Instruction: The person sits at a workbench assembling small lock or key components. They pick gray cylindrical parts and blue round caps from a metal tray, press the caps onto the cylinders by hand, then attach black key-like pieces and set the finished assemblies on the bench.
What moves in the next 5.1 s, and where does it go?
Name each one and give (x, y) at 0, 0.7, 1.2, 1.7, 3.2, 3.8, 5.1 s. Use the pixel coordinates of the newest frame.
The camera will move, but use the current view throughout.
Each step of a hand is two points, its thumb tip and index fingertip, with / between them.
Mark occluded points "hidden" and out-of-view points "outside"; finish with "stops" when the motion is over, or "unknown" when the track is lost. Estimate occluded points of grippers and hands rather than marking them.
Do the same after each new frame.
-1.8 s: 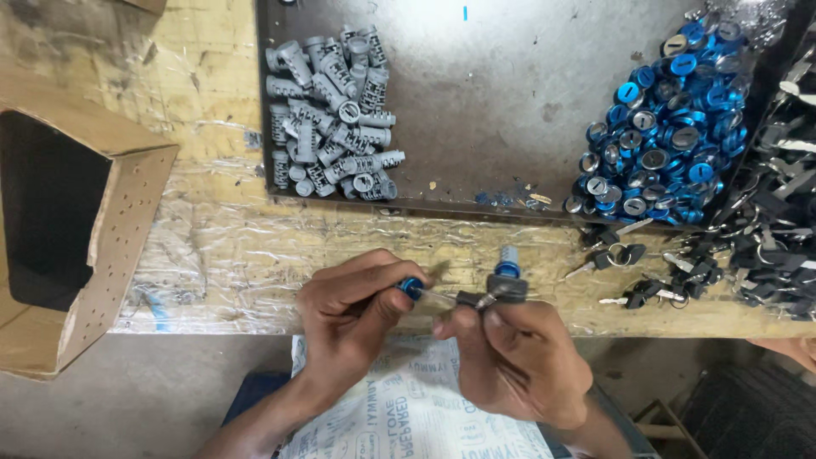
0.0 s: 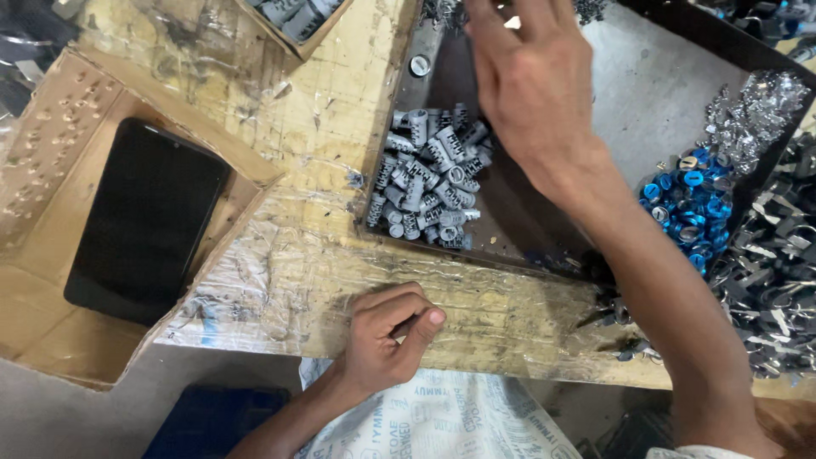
left hand: (441, 311)/(426, 328) (442, 305)/(428, 324) (442, 303)/(426, 322) (444, 293)/(431, 315) (440, 285)/(443, 291) (468, 334)/(473, 330) (467, 316)/(459, 313)
right hand: (482, 25)/(473, 5) (519, 14)/(533, 30) (554, 52)/(548, 29) (532, 106)/(545, 104) (604, 77)/(600, 60) (497, 334)/(489, 333) (576, 74)/(577, 64)

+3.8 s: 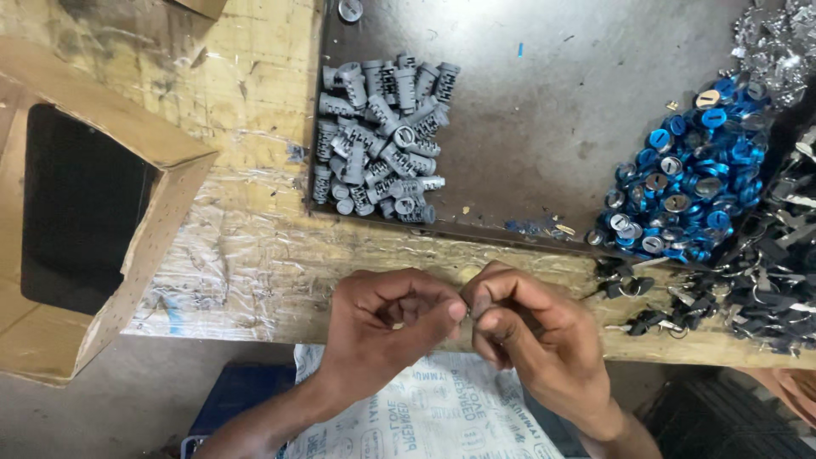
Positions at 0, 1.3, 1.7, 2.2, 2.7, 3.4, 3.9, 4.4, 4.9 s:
gray lock cylinder: hidden hidden hidden hidden hidden hidden hidden (511, 139) (499, 327)
tiny silver metal lock piece: (467, 310) hidden hidden (459, 341) (474, 363) hidden hidden hidden hidden
left hand: (451, 312)/(457, 307) (456, 292)/(448, 289) (447, 286)/(446, 293) (441, 333)/(453, 331) (455, 362)/(467, 355) (486, 357)/(490, 357) (462, 313)/(464, 314) (453, 312)/(448, 307) (472, 339)/(479, 360)
right hand: (485, 310)/(477, 310) outside (524, 136)/(535, 140) (456, 344)/(480, 342) (475, 362)/(492, 361) (490, 371)/(505, 350) (490, 339)/(490, 301) (492, 131)/(485, 93) (505, 320)/(509, 302)

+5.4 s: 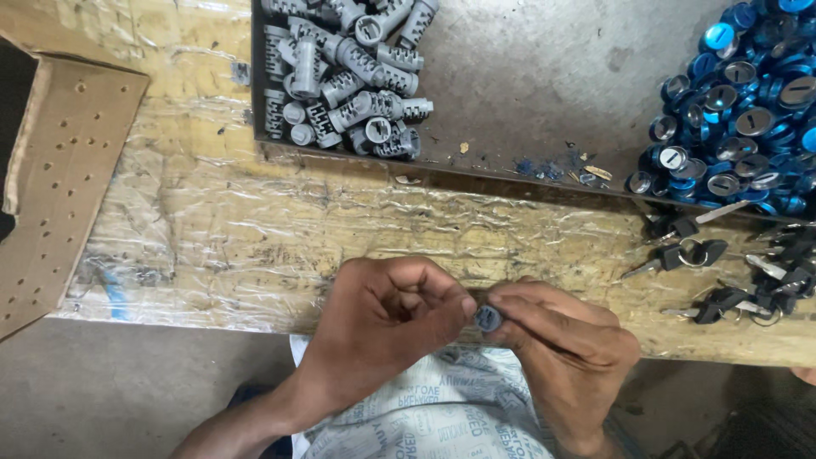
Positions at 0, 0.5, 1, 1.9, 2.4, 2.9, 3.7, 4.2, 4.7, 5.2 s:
gray lock cylinder: (488, 317) (475, 311) (457, 282) (464, 295) (489, 358) (508, 364) (468, 308) (455, 318) (472, 298) (486, 279)
blue round cap: hidden hidden hidden (686, 51) (495, 357) (527, 364) (476, 309) (462, 316) (463, 325) (475, 301)
pair of black keys on ring: (673, 227) (673, 227) (673, 227) (673, 227) (673, 227) (673, 227) (619, 336) (522, 349) (496, 337) (523, 289)
left hand: (464, 308)/(465, 317) (462, 307)/(450, 311) (446, 286)/(454, 273) (451, 298)/(460, 286) (470, 357)/(476, 353) (524, 389)/(541, 382) (474, 315)/(485, 302) (434, 313)/(470, 299) (425, 365)/(454, 328) (475, 375)/(481, 316)
right hand: (500, 321)/(502, 296) (485, 323)/(492, 300) (615, 277)/(571, 262) (719, 77)/(714, 61) (493, 374)/(507, 356) (504, 361)/(525, 367) (645, 316)/(633, 278) (524, 355)/(522, 325) (520, 347)/(509, 343) (533, 333)/(519, 321)

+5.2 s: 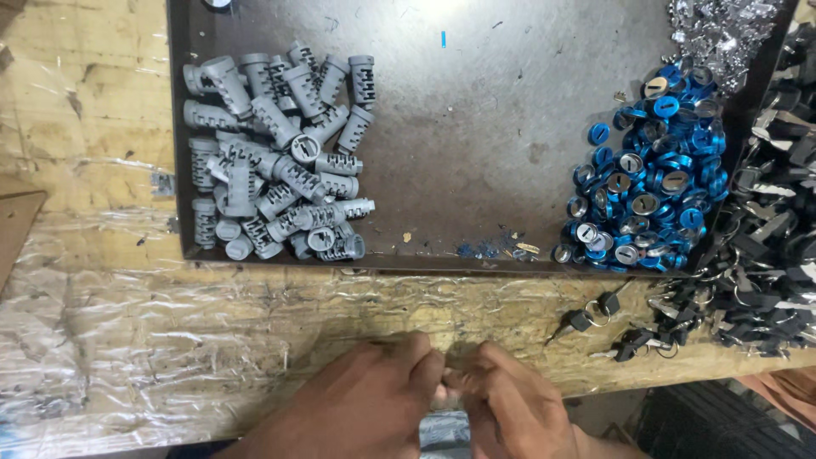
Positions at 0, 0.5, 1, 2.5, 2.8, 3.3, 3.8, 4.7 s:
gray lock cylinder: (432, 348) (443, 327) (432, 306) stops
blue round cap: (423, 369) (434, 344) (447, 315) stops
pair of black keys on ring: (467, 350) (488, 302) (474, 307) stops
tiny silver metal lock piece: hidden hidden hidden hidden (449, 375) (459, 384) (441, 374) (408, 355)
left hand: (429, 431)/(430, 369) (453, 352)/(469, 316) (404, 326)/(403, 302) (395, 331)/(394, 337) (429, 370)/(432, 379) (443, 391)/(442, 394) (425, 344)/(423, 348) (386, 360)/(404, 352)
right hand: (480, 383)/(466, 377) (681, 122)/(683, 96) (608, 98)/(631, 77) (505, 73)/(508, 58) (470, 391)/(472, 376) (481, 379)/(470, 372) (553, 182)/(552, 172) (417, 362)/(428, 367)

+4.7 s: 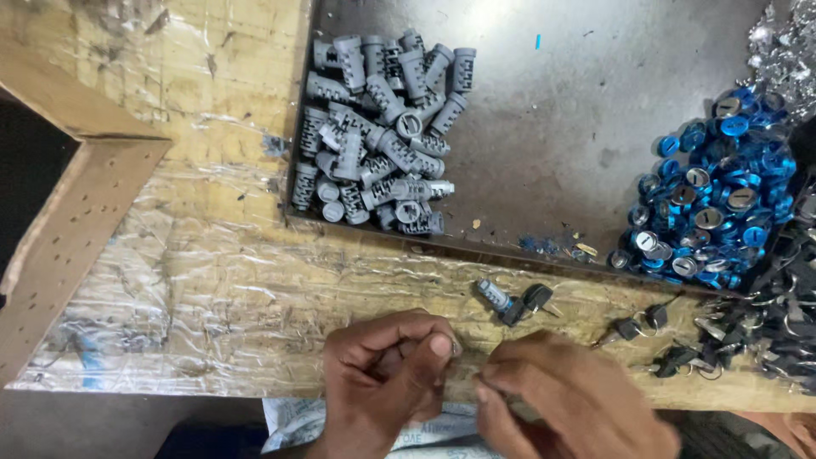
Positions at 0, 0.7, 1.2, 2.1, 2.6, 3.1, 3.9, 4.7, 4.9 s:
gray lock cylinder: hidden hidden hidden (490, 358) (483, 366) (491, 369) (467, 313) (489, 341) (492, 345)
tiny silver metal lock piece: (454, 346) (473, 350) (460, 307) hidden hidden hidden hidden hidden hidden
left hand: (432, 347)/(450, 342) (463, 345)/(468, 340) (445, 305)/(457, 314) (468, 345)/(468, 366) (469, 362)/(460, 364) (491, 387)/(485, 356) (459, 313)/(463, 309) (499, 366)/(493, 355) (496, 351)/(492, 335)
right hand: (474, 347)/(486, 352) (494, 348)/(500, 339) (515, 103)/(521, 94) (497, 366)/(518, 335) (485, 371)/(503, 346) (480, 367)/(507, 356) (638, 154)/(659, 120) (508, 265)/(495, 263) (505, 278)/(486, 276)

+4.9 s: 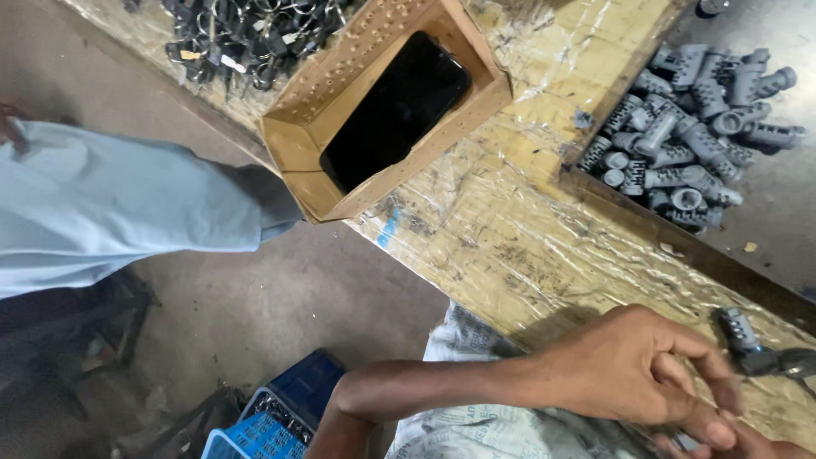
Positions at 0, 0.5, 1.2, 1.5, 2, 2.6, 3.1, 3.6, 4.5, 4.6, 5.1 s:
gray lock cylinder: (736, 330) (736, 330) (812, 327) (733, 365) (729, 367) (714, 356) hidden hidden hidden hidden hidden
blue round cap: (746, 349) (746, 349) (814, 339) (740, 376) (725, 379) (729, 359) hidden hidden hidden hidden hidden
pair of black keys on ring: (780, 362) (780, 362) (815, 378) (751, 401) (722, 410) (720, 376) hidden hidden hidden hidden hidden
gray lock cylinder: (689, 442) (701, 351) (662, 364) (667, 371) (632, 401) (654, 366) hidden hidden hidden hidden hidden
blue round cap: (724, 410) (713, 352) (674, 368) (679, 376) (641, 407) (663, 371) hidden hidden hidden hidden hidden
left hand: (712, 433)/(709, 416) (705, 352)/(732, 343) (678, 377)/(689, 361) (682, 393)/(696, 374) (631, 394)/(664, 372) (636, 367)/(686, 358) (700, 410)/(697, 414) (735, 370)/(714, 377) (733, 354)/(735, 351) (731, 349)/(731, 348) (731, 362)/(721, 360)
right hand: (732, 385)/(701, 372) (789, 438)/outside (797, 400)/outside (730, 420)/(771, 431) (717, 411)/(753, 432) (683, 383)/(719, 384) unknown

